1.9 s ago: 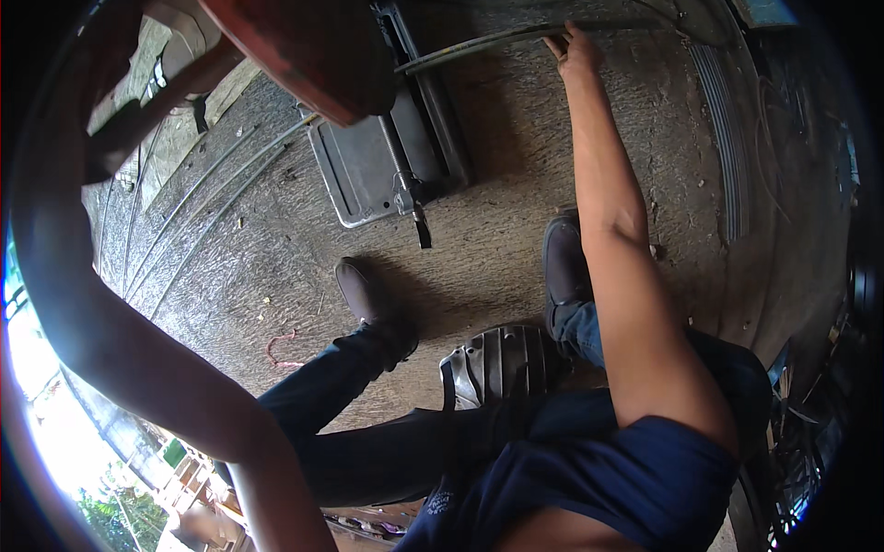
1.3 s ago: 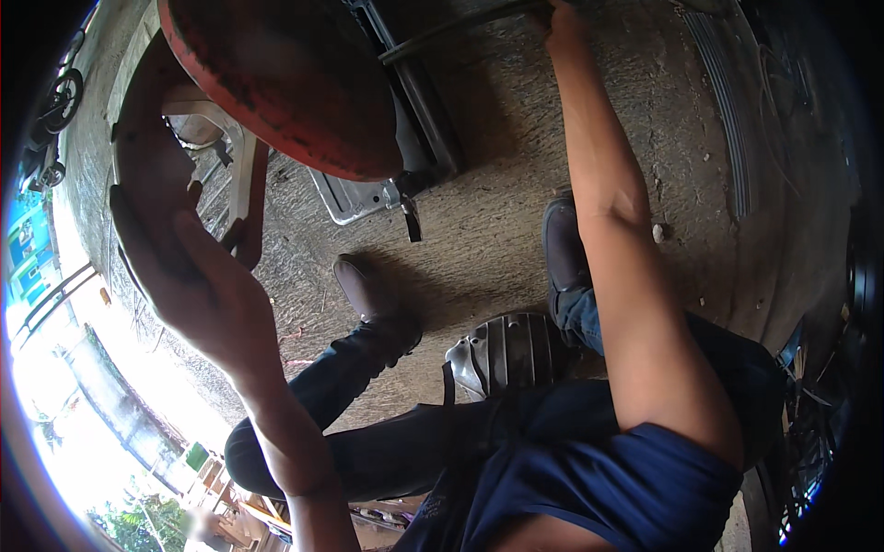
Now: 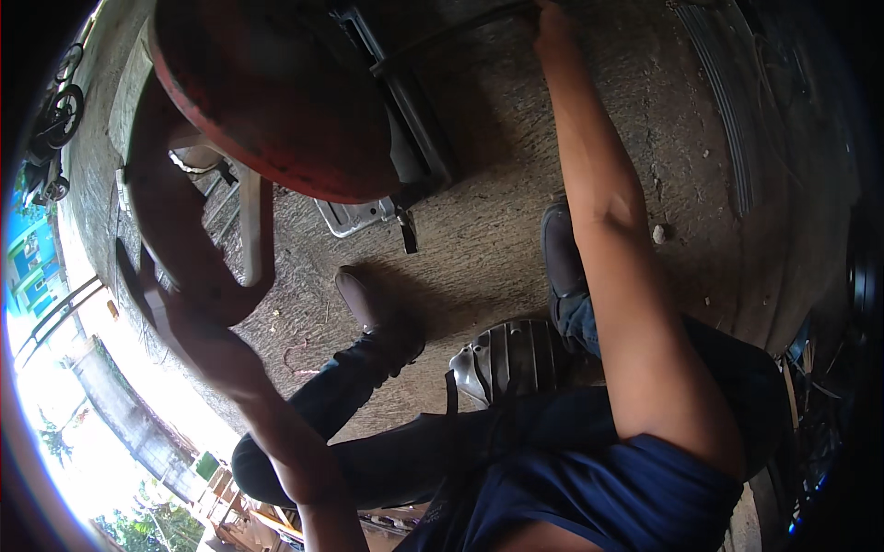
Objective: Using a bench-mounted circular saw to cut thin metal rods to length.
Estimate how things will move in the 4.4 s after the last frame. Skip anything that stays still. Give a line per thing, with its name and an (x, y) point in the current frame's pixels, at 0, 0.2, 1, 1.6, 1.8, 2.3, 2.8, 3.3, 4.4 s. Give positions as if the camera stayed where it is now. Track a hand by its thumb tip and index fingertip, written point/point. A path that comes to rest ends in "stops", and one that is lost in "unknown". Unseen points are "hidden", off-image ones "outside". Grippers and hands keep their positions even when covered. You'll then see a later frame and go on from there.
bundle of thin metal rods: (421, 47) (417, 51) (413, 45) (404, 48) (404, 49) (404, 49) (401, 49) (409, 49) (426, 43)
left hand: (166, 275)/(138, 237) (142, 213)/(142, 182) (142, 212)/(140, 179) (140, 226)/(132, 194) (142, 227)/(132, 197) (141, 235)/(125, 206) (141, 234)/(122, 208) (82, 231)/(66, 207) (194, 216)/(176, 180)
right hand: (539, 2)/(533, 10) (537, 2)/(534, 9) (533, 10)/(546, 3) outside/(545, 14) outside/(547, 15) outside/(548, 16) (545, 4)/(553, 19) outside/(527, 3) outside/(536, 13)

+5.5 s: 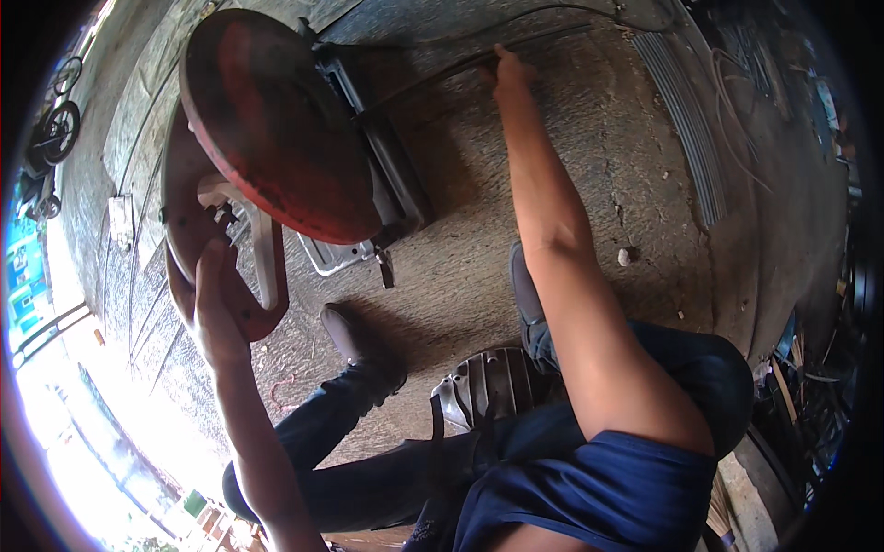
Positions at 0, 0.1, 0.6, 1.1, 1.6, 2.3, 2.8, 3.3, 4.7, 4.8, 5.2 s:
red chop saw head with loop handle: (260, 152) (259, 153) (255, 157) (259, 152) (275, 121) (283, 111) (269, 150) (275, 137) (269, 174) (265, 178) (265, 181)
bundle of thin metal rods: (401, 94) (400, 94) (397, 95) (391, 97) (424, 76) (412, 77) stops
vise screw crank handle: (385, 270) (385, 270) (385, 270) (385, 270) (385, 270) (416, 242) (393, 266) (396, 260) (388, 261) (386, 262) (381, 262)
left hand: (209, 244)/(185, 217) (209, 245)/(184, 217) (209, 249)/(184, 220) (200, 261)/(178, 237) (208, 249)/(189, 231) (212, 211)/(202, 194) (223, 185)/(211, 169) (212, 208)/(212, 197) (209, 222)/(215, 210) (207, 229)/(213, 218) (175, 244)/(195, 222)
right hand: (495, 46)/(509, 58) (493, 46)/(505, 56) (493, 46)/(505, 60) (489, 48)/(496, 57) (504, 61)/(521, 77) (379, 247)/(390, 231) (398, 239)/(407, 241) (390, 252)/(402, 245) (389, 244)/(384, 242) (386, 243)/(378, 245) (377, 265)/(391, 247)

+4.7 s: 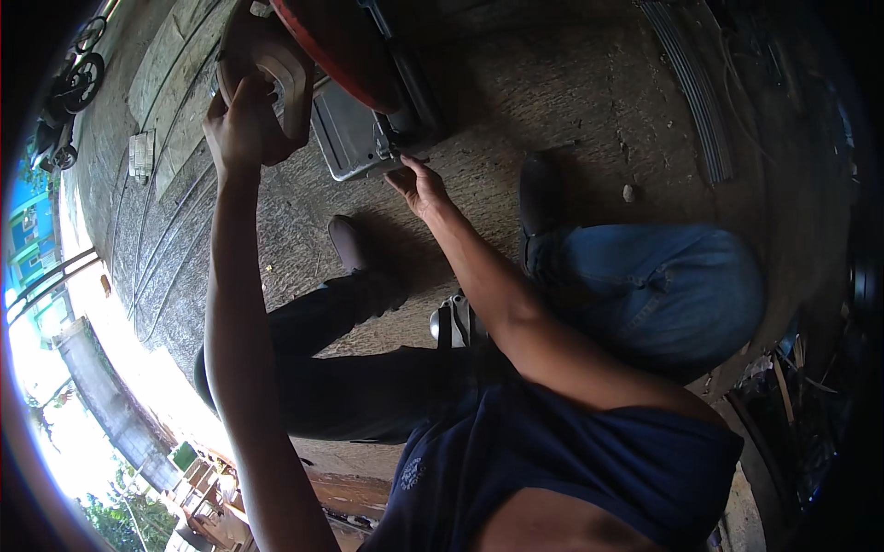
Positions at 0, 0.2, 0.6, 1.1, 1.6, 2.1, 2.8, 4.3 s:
red chop saw head with loop handle: (311, 52) (307, 56) (306, 59) (311, 74) (311, 74) (311, 74) (311, 74) (305, 11)
left hand: (254, 76)/(257, 80) (250, 84)/(253, 88) (218, 94)/(234, 94) (383, 166)/(384, 184) (393, 164)/(392, 167) (386, 173)/(384, 174) (359, 185)/(354, 179) outside
right hand: (404, 154)/(400, 154) (401, 154)/(394, 158) (391, 170)/(406, 154) (411, 172)/(411, 165) (405, 170)/(407, 168) (400, 169)/(405, 171) (385, 173)/(399, 168) (425, 171)/(433, 169)

